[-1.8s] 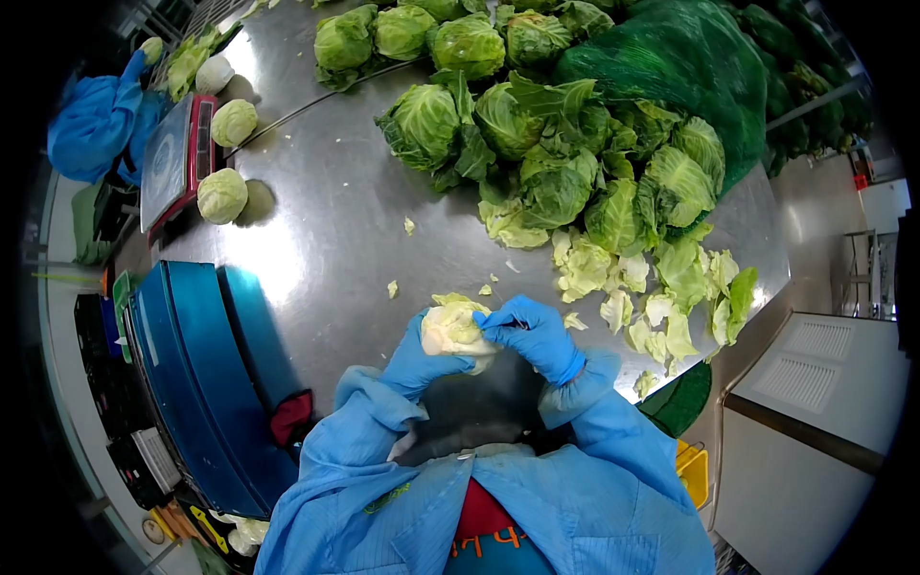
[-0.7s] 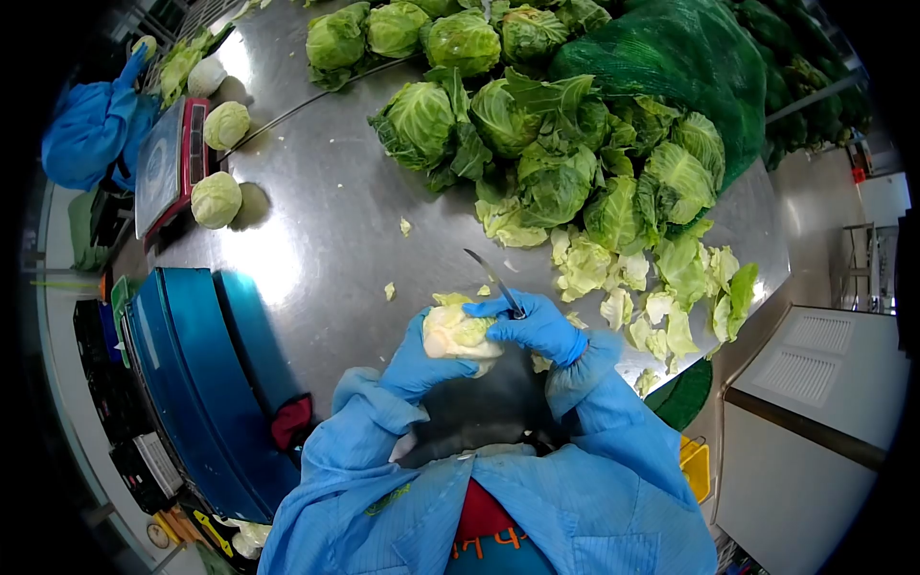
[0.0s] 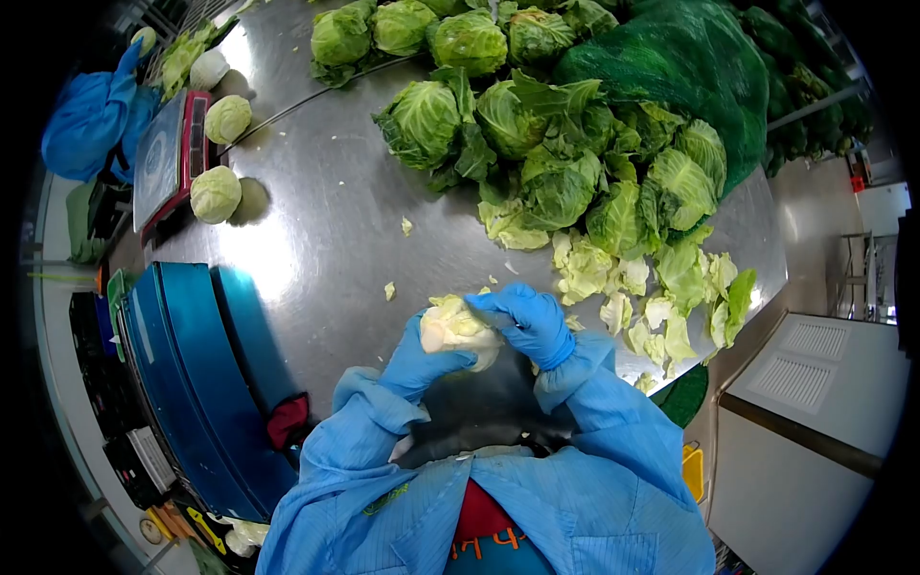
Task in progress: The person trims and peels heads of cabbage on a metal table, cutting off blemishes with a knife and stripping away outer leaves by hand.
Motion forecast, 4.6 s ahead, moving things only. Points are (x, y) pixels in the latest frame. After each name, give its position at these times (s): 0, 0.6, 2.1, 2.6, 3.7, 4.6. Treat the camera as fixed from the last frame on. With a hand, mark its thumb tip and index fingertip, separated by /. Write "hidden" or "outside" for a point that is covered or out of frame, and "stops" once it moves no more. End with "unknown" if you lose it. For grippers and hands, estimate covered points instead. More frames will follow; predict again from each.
pale peeled cabbage: (459, 332) (457, 329) (458, 323) (461, 323) (464, 325) (501, 299)
curved knife with wooden handle: (503, 322) (498, 325) (502, 341) (500, 347) (575, 282) hidden
left hand: (474, 358)/(471, 314) (472, 355)/(470, 311) (477, 347)/(476, 306) (477, 345)/(476, 305) (470, 347)/(466, 301) (499, 333)/(491, 259)
right hand: (488, 320)/(472, 302) (486, 319)/(464, 302) (506, 315)/(465, 304) (509, 311)/(473, 299) (542, 282)/(541, 261) (555, 299)/(563, 266)

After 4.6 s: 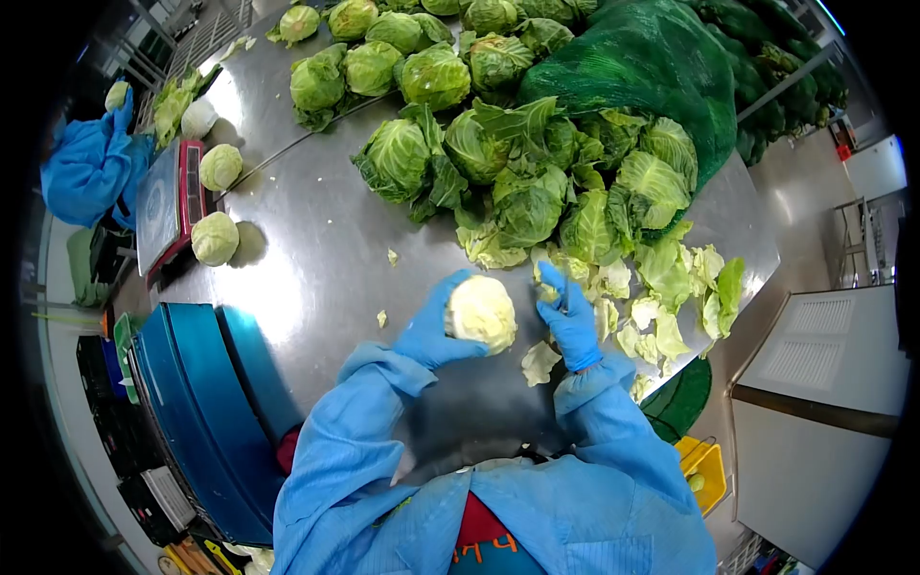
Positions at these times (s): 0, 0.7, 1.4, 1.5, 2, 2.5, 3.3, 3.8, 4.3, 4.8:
pale peeled cabbage: (480, 315) (413, 386) (335, 424) (314, 420) (397, 384) (502, 376) (504, 367) (496, 362) (492, 354) (499, 355)
curved knife with wooden handle: hidden (513, 371) (426, 349) (381, 363) (637, 346) (530, 376) (518, 371) (511, 368) (501, 347) (504, 353)
left hand: (479, 346)/(469, 279) (372, 398)/(397, 348) (292, 437)/(324, 395) (272, 435)/(304, 395) (380, 393)/(374, 362) (521, 402)/(471, 350) (521, 395)/(482, 338) (510, 392)/(469, 333) (516, 384)/(471, 328) (516, 383)/(474, 327)
right hand: (535, 311)/(541, 279) (484, 402)/(493, 346) (398, 372)/(394, 355) (371, 377)/(368, 345) (616, 338)/(630, 310) (513, 403)/(526, 400) (553, 376)/(556, 386) (518, 380)/(532, 382) (510, 360)/(526, 369) (521, 360)/(528, 347)

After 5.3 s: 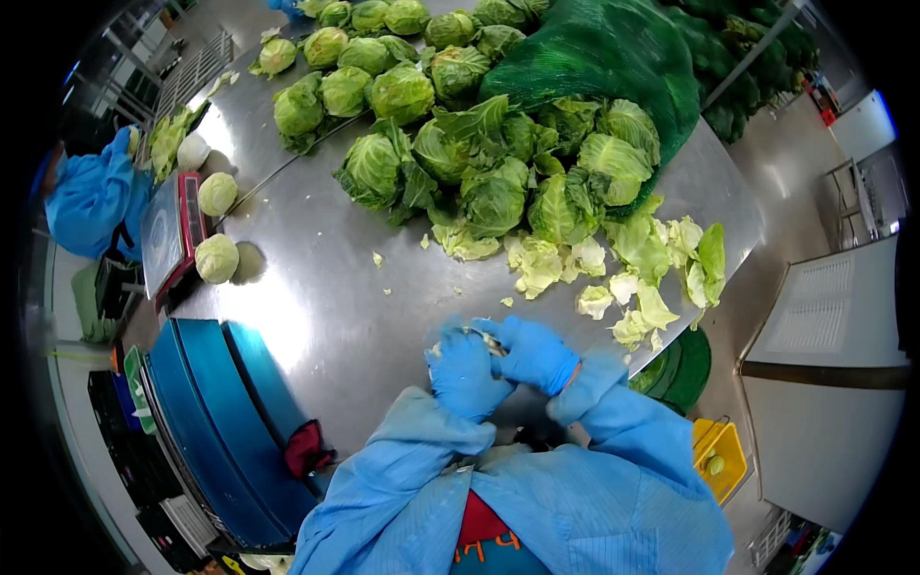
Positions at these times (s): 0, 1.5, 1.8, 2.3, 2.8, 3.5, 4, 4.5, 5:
pale peeled cabbage: (474, 346) (447, 371) (441, 371) (442, 374) (444, 372) (446, 370) (432, 373) (439, 372) (426, 363)
curved knife with wooden handle: (486, 339) (464, 336) (494, 346) (466, 332) (466, 343) (469, 334) (485, 329) (459, 335) (476, 366)
left hand: (498, 366)/(468, 320) (475, 394)/(420, 333) (464, 392)/(411, 335) (462, 399)/(414, 337) (463, 395)/(420, 334) (466, 395)/(418, 333) (444, 396)/(406, 336) (456, 398)/(422, 335) (434, 398)/(395, 327)
right hand: (491, 357)/(485, 324) (457, 356)/(458, 346) (494, 340)/(492, 329) (448, 360)/(447, 346) (454, 348)/(455, 337) (459, 356)/(460, 351) (477, 339)/(477, 317) (447, 349)/(443, 329) (456, 376)/(455, 346)

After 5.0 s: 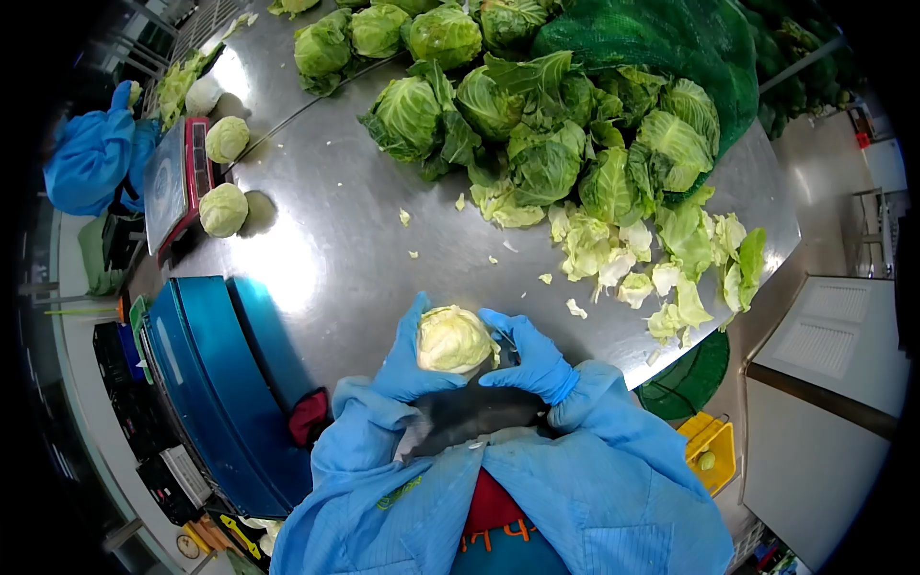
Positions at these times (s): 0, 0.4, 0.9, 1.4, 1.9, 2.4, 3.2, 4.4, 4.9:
pale peeled cabbage: (454, 342) (454, 346) (464, 359) (455, 363) (465, 398) (458, 339) (462, 357) (466, 363) (466, 366)
curved knife with wooden handle: (510, 352) (525, 322) (542, 276) (538, 279) (534, 282) stops
large pale cabbage leaf: hidden hidden (495, 307) (608, 254) stops
left hand: (460, 383)/(422, 298) (459, 391)/(417, 297) (467, 410)/(441, 310) (453, 414)/(432, 322) (456, 412)/(444, 374) (461, 373)/(429, 306) (474, 369)/(455, 326) (473, 375)/(456, 331) (474, 385)/(454, 334)
right hand: (487, 361)/(488, 326) (513, 327)/(506, 312) (544, 287)/(538, 270) (678, 268)/(682, 238) (487, 373)/(479, 338) (499, 349)/(492, 298) (478, 345)/(483, 323) (500, 310)/(499, 259) (502, 345)/(496, 321)

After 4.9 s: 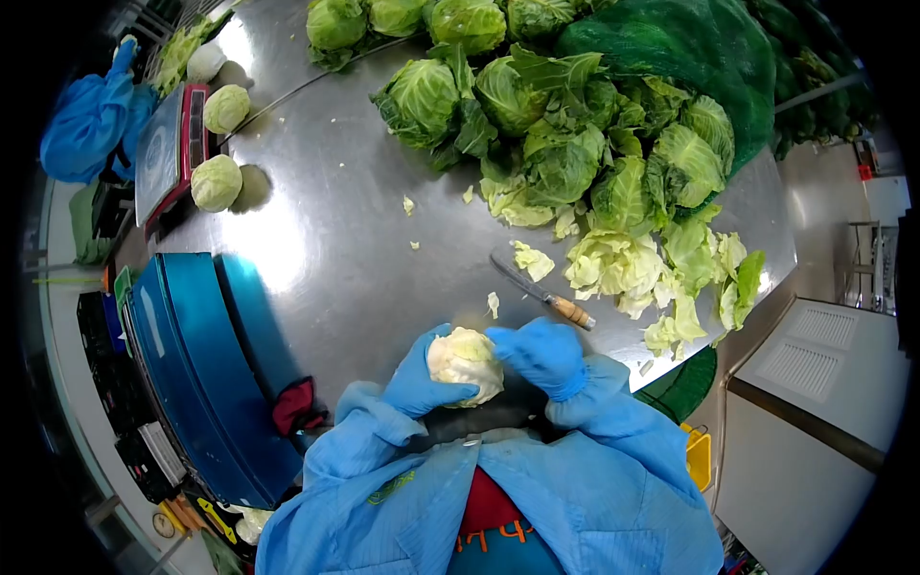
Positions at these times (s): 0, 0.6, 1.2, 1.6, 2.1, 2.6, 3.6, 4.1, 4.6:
pale peeled cabbage: (464, 367) (462, 383) (471, 381) (477, 373) (486, 380) (487, 379) (481, 374) stops
left hand: (472, 388)/(452, 332) (470, 425)/(451, 348) (479, 420)/(455, 345) (489, 408)/(456, 340) (498, 419)/(469, 342) (498, 417)/(469, 341) (485, 413)/(460, 338) (486, 402)/(458, 337) (485, 400)/(459, 336)
right hand: (504, 349)/(500, 324) (484, 404)/(475, 360) (499, 404)/(491, 376) (504, 382)/(505, 327) (510, 394)/(501, 367) (507, 389)/(497, 365) (508, 377)/(498, 358) (512, 357)/(519, 312) (504, 373)/(491, 353)

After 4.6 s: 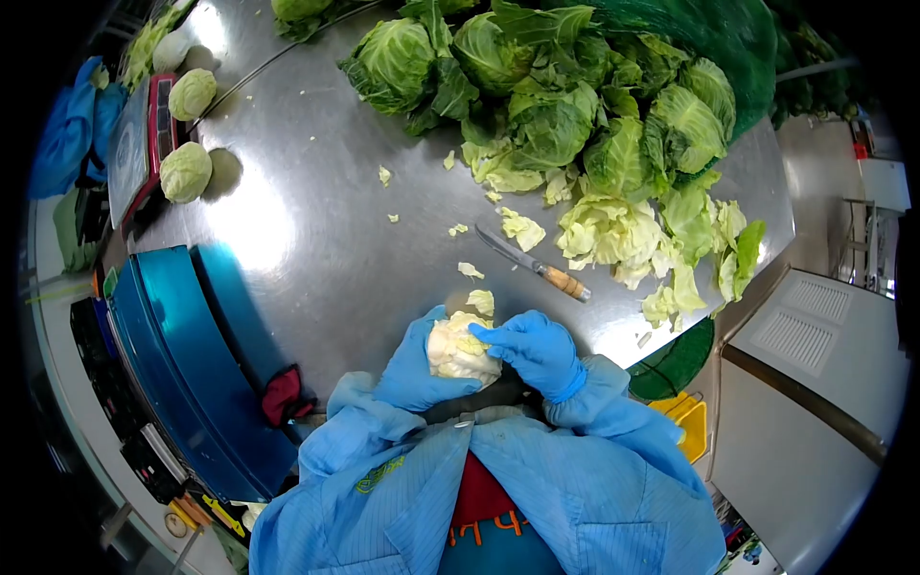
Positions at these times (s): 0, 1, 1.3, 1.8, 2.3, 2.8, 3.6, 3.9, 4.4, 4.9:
pale peeled cabbage: (464, 351) (429, 327) (237, 241) (198, 221) stops
curved knife with wooden handle: (533, 264) (533, 264) (530, 265) (553, 261) (732, 210) (706, 253) hidden hidden hidden hidden
leafy green cabbage: (552, 126) (552, 126) (552, 126) (552, 126) (552, 126) (552, 126) (543, 139) (465, 268) (458, 310) (464, 344)
leafy green cabbage: (620, 160) (620, 160) (620, 160) (620, 160) (620, 160) (620, 160) (620, 160) (601, 134) stops
pile of loose cabbage leaves: (660, 241) (660, 241) (660, 241) (660, 241) (640, 239) (647, 267) (652, 344) stops
left hand: (475, 384)/(445, 314) (428, 350)/(402, 294) (247, 246)/(227, 231) (198, 218)/(179, 205) (605, 280)/(585, 201) (670, 315)/(670, 274) (572, 161)/(552, 91) (495, 303)/(460, 239) (483, 346)/(425, 274) (492, 377)/(430, 314)
right hand: (495, 354)/(479, 333) (452, 319)/(464, 259) (548, 279)/(563, 237) (566, 288)/(576, 268) (727, 209)/(734, 203) (695, 277)/(688, 265) (663, 281)/(693, 254) (600, 183)/(651, 149) (569, 301)/(557, 284) (519, 377)/(512, 362)

